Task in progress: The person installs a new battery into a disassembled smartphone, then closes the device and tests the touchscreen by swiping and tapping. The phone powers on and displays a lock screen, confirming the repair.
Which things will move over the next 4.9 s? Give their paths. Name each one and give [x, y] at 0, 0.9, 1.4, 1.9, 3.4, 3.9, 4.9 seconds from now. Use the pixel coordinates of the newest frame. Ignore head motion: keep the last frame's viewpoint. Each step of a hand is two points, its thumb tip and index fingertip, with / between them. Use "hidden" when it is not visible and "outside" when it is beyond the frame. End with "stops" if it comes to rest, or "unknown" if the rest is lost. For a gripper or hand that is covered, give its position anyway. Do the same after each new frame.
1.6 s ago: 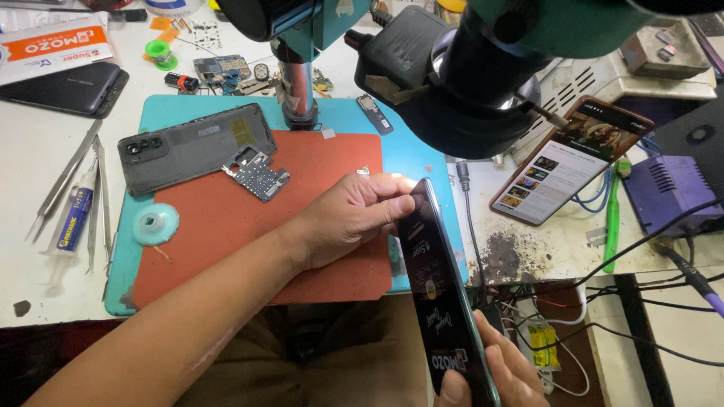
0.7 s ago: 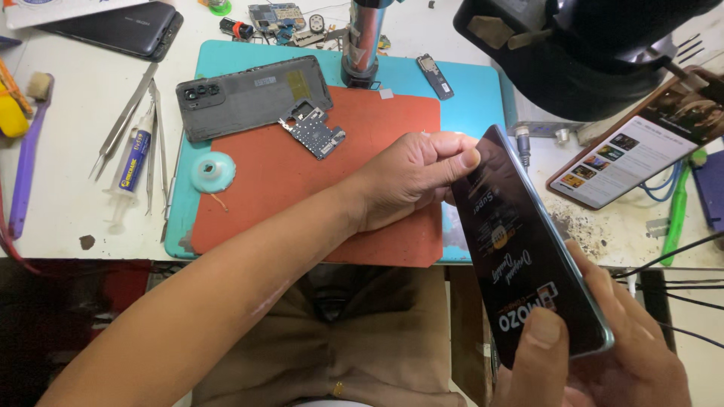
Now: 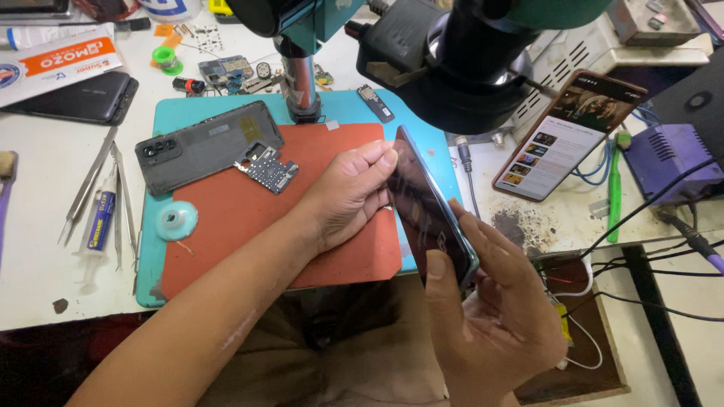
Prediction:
smartphone with MOZO screen film and open back: [433, 210] [391, 210] [410, 270] [446, 269] [407, 272] [414, 275] [395, 280]
left hand: [394, 152]/[418, 158] [312, 192]/[325, 174] [428, 336]/[397, 294] [426, 308]/[424, 278] [370, 311]/[372, 285] [377, 314]/[373, 290] [392, 349]/[341, 278]
right hand: [437, 253]/[473, 220] [478, 225]/[467, 195] [437, 187]/[411, 161] [420, 170]/[393, 166] [425, 184]/[395, 189] [423, 182]/[397, 189] [395, 190]/[378, 182]

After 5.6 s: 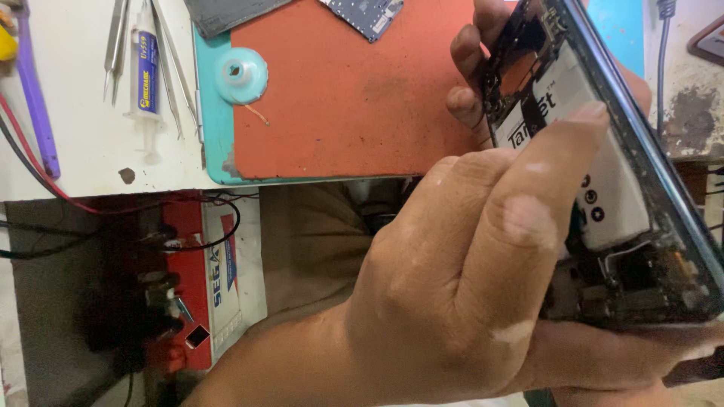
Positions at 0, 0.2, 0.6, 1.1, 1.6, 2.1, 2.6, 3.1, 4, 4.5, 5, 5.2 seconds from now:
smartphone with MOZO screen film and open back: [594, 158] [563, 156] [530, 77] [556, 37] [548, 44] [541, 52] [544, 41] [552, 25] [539, 31] [500, 39] [479, 37] [479, 9]
left hand: [607, 295]/[541, 181] [609, 302]/[534, 178] [449, 150]/[441, 80] [442, 76]/[455, 52] [428, 105]/[457, 93] [408, 102]/[454, 106] [413, 90]/[459, 100] [450, 101]/[452, 80] [436, 109]/[439, 83] [434, 106]/[441, 87] [414, 74]/[396, 80] [399, 38]/[375, 35]
right hand: [602, 14]/outside [586, 39]/[558, 18] outside outside outside outside outside outside outside outside outside outside

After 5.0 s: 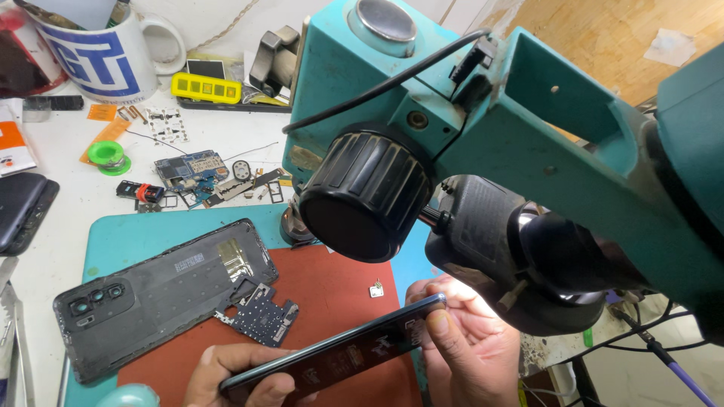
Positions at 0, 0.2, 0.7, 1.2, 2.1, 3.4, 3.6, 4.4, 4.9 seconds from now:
smartphone with MOZO screen film and open back: [334, 355] [331, 347] [348, 352] [396, 380] [492, 369] [498, 334] [496, 331] [440, 335] [351, 406]
left hand: [283, 363]/[266, 353] [271, 356]/[249, 335] [282, 366]/[282, 330] [327, 406]/[350, 391] [438, 382]/[453, 361] [401, 311]/[416, 296] [403, 315]/[420, 300] [389, 351]/[412, 322] outside
right hand: [436, 315]/[429, 289] [433, 317]/[425, 291] [439, 316]/[430, 292] [459, 327]/[440, 315] [545, 382]/[552, 377] [558, 352]/[567, 356] [552, 347]/[562, 353] [507, 329]/[488, 307] outside

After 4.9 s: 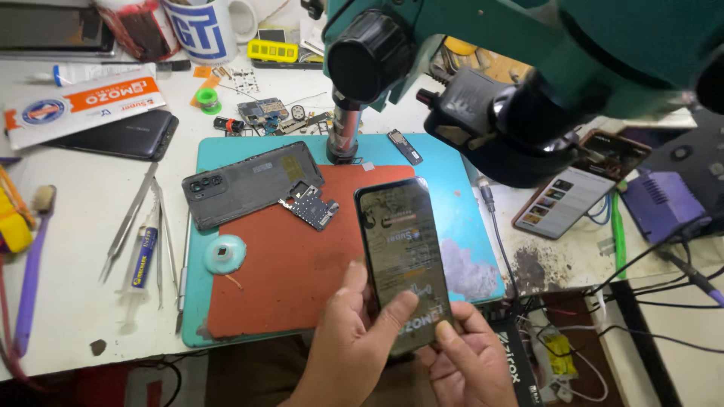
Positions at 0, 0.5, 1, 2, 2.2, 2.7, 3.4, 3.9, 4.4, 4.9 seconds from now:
smartphone with MOZO screen film and open back: [404, 262] [431, 328] [447, 242] [420, 201] [418, 202] [409, 205] [403, 191] stops
teal stereo microscope with ring light: [498, 57] [498, 57] [498, 57] [522, 73] [522, 65] [523, 57] stops
left hand: [410, 292]/[408, 253] [423, 326]/[438, 275] [420, 244]/[422, 238] [384, 223]/[403, 198] [381, 227]/[402, 199] [372, 226]/[390, 200] [362, 217]/[375, 180] [368, 202]/[375, 175] stops
right hand: [447, 332]/[442, 313] [494, 304]/[502, 246] [493, 243]/[507, 222] [592, 157]/[563, 117] [567, 189]/[540, 158] [480, 212]/[493, 197] [479, 190]/[489, 182] [492, 211]/[495, 195] [489, 207]/[495, 194] [487, 206]/[494, 194]

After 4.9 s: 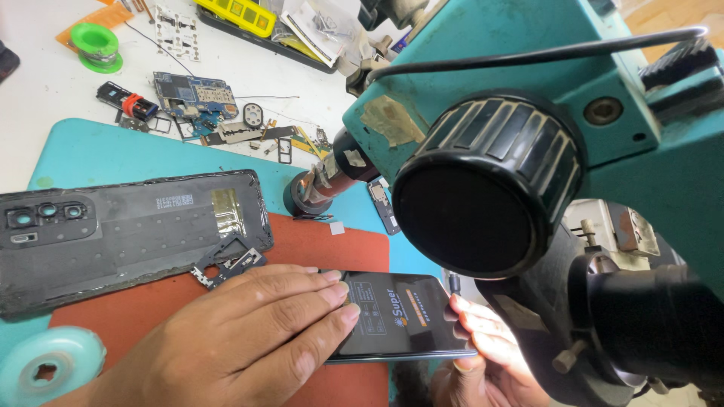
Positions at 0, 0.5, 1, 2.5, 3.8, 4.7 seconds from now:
smartphone with MOZO screen film and open back: [370, 315] [365, 317] [388, 342] outside outside outside
left hand: [315, 364]/[340, 316] [309, 368]/[337, 317] [312, 369]/[355, 341] outside outside outside
right hand: [465, 352]/[476, 335] [457, 354]/[464, 326] [475, 374]/[484, 342] outside outside outside

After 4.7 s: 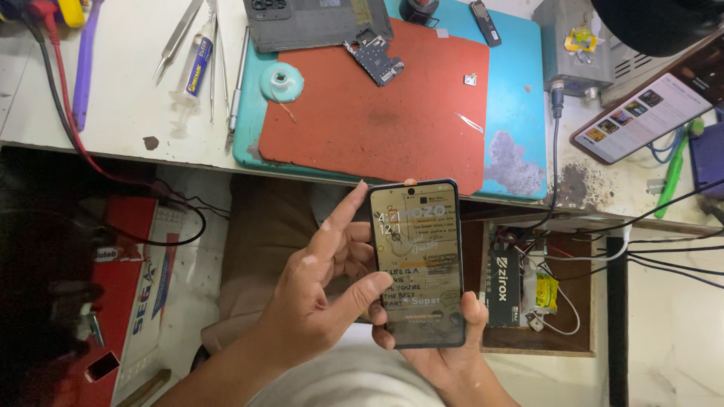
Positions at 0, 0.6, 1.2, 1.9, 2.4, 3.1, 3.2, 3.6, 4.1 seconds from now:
smartphone with MOZO screen film and open back: [417, 265] [401, 272] [359, 247] [416, 228] [416, 236] [414, 238] stops
left hand: [382, 281]/[362, 190] [347, 256]/[425, 253] [293, 217]/[394, 217] [357, 177]/[456, 208] [352, 185]/[461, 213] [348, 191]/[456, 208] [347, 189]/[455, 209] [345, 189]/[456, 206] [346, 191]/[457, 198]
right hand: [478, 292]/[394, 264] [464, 287]/[381, 271] [426, 372]/[409, 325] [479, 341]/[490, 271] [456, 357]/[468, 288] [417, 359]/[441, 289] [413, 362]/[437, 292] [402, 367]/[422, 305] [393, 357]/[406, 303]

